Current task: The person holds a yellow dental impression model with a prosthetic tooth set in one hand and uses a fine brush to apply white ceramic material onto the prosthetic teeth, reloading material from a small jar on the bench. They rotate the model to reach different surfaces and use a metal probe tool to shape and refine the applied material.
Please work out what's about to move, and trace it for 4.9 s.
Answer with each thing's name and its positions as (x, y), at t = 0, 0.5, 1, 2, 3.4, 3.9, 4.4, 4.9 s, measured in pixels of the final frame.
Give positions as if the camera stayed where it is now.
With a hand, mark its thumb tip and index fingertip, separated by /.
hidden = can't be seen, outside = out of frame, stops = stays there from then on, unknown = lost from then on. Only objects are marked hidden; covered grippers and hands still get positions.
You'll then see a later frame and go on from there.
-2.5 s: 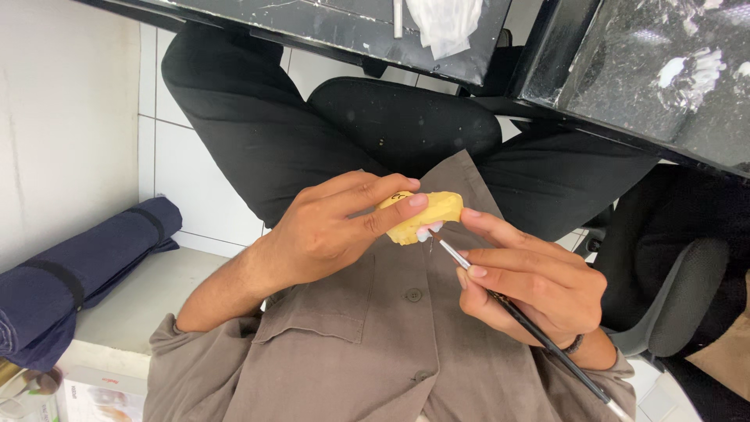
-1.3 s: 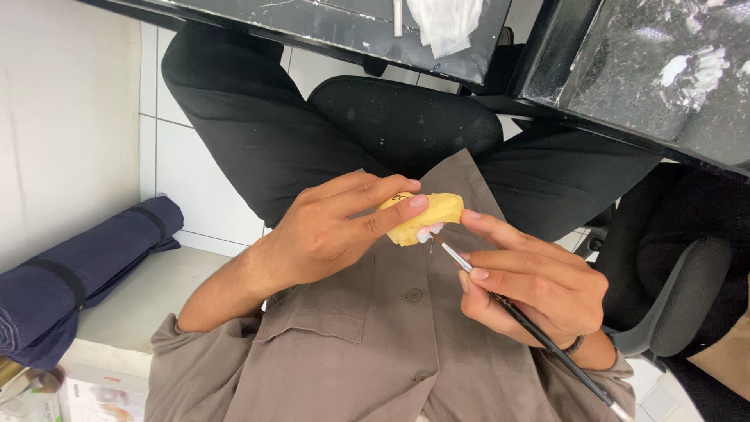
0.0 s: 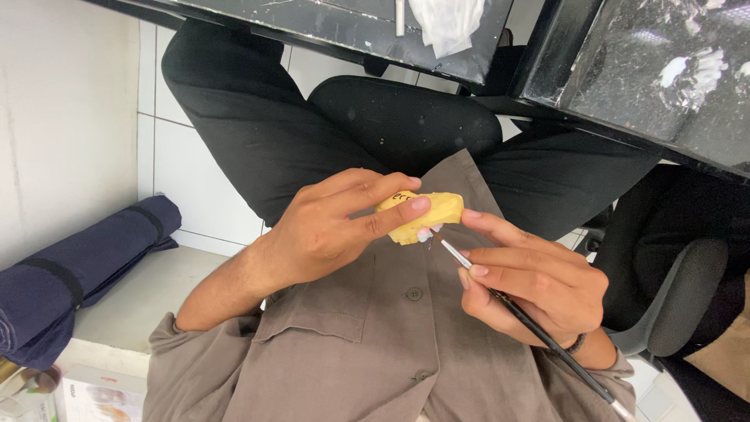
yellow dental model with white teeth: (423, 215) (422, 214) (426, 218) (416, 234) (442, 137) (444, 135) (452, 143) (445, 146)
fine black-handled brush: (531, 325) (531, 323) (533, 321) (640, 306) outside outside (606, 212) (574, 227)
left hand: (389, 217)/(428, 200) (388, 217)/(428, 202) (391, 220)/(425, 196) (392, 262)/(417, 197) (422, 164)/(443, 102) (424, 163)/(444, 100) (417, 166)/(445, 106) (414, 167)/(443, 107)
right hand: (461, 268)/(481, 260) (458, 269)/(480, 261) (464, 270)/(487, 259) (588, 248)/(617, 251) outside outside (537, 187)/(556, 166) (496, 191)/(520, 177)

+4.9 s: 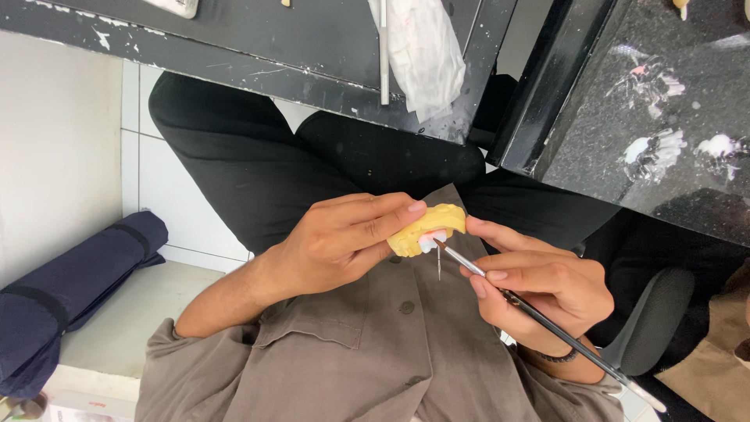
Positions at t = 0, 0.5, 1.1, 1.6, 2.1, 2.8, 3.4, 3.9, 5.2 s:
fine black-handled brush: (543, 320) (544, 325) (546, 332) (545, 337) (534, 338) (536, 342) (533, 343) (536, 345) (530, 341)
left hand: (398, 238)/(424, 200) (396, 238)/(425, 202) (402, 240)/(426, 206) (396, 237)/(427, 211) (393, 236)/(427, 212) (394, 241)/(428, 221) (397, 248)/(429, 229) (398, 247)/(431, 230) (390, 245)/(426, 221)
right hand: (473, 273)/(495, 267) (474, 277)/(495, 271) (473, 281)/(494, 278) (481, 279)/(501, 279) (470, 280)/(492, 283) (474, 284)/(495, 290) (471, 284)/(490, 287) (470, 285)/(489, 289) (472, 286)/(495, 291)

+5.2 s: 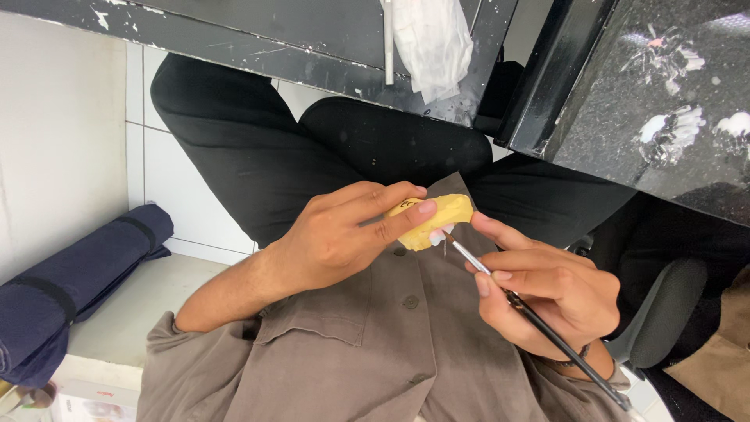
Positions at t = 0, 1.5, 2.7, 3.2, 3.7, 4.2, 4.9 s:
yellow dental model with white teeth: (432, 219) (432, 219) (430, 216) (410, 206) (376, 191) (347, 194) (366, 211)
fine black-handled brush: (540, 324) (543, 328) (702, 266) (611, 194) (526, 127) (446, 64) (570, 277)
left hand: (394, 228)/(432, 200) (396, 228)/(430, 199) (398, 224)/(423, 192) (382, 218)/(397, 182) (352, 206)/(356, 166) (324, 208)/(323, 170) (337, 217)/(345, 190)
right hand: (480, 268)/(503, 272) (477, 274)/(503, 273) (648, 239)/(672, 238) outside (736, 126)/(746, 138) (443, 63)/(441, 50) (520, 228)/(545, 220)

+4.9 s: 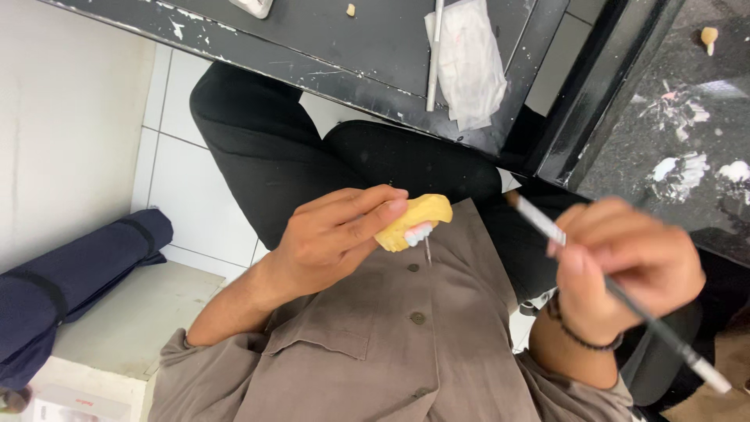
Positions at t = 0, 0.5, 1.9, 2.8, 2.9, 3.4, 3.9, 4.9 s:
yellow dental model with white teeth: (412, 220) (450, 244) (467, 253) stops
fine black-handled brush: (612, 286) (558, 347) (570, 352) (560, 358) stops
left hand: (380, 225)/(401, 198) (411, 249)/(450, 229) (432, 258)/(469, 235) (432, 256)/(464, 231) (431, 256)/(465, 232) (430, 256)/(464, 232) stops
right hand: (565, 241)/(588, 235) (501, 296)/(525, 293) (511, 301)/(539, 301) (504, 306)/(532, 308) stops

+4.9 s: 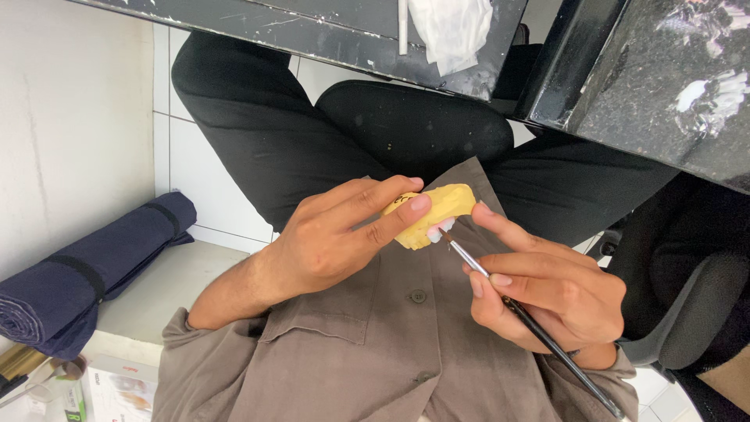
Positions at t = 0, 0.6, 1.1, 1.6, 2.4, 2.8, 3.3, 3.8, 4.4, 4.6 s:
left hand: (397, 223)/(426, 193) (403, 228)/(428, 200) (399, 227)/(426, 202) (401, 233)/(428, 209) (403, 232)/(428, 207) (406, 233)/(428, 208) stops

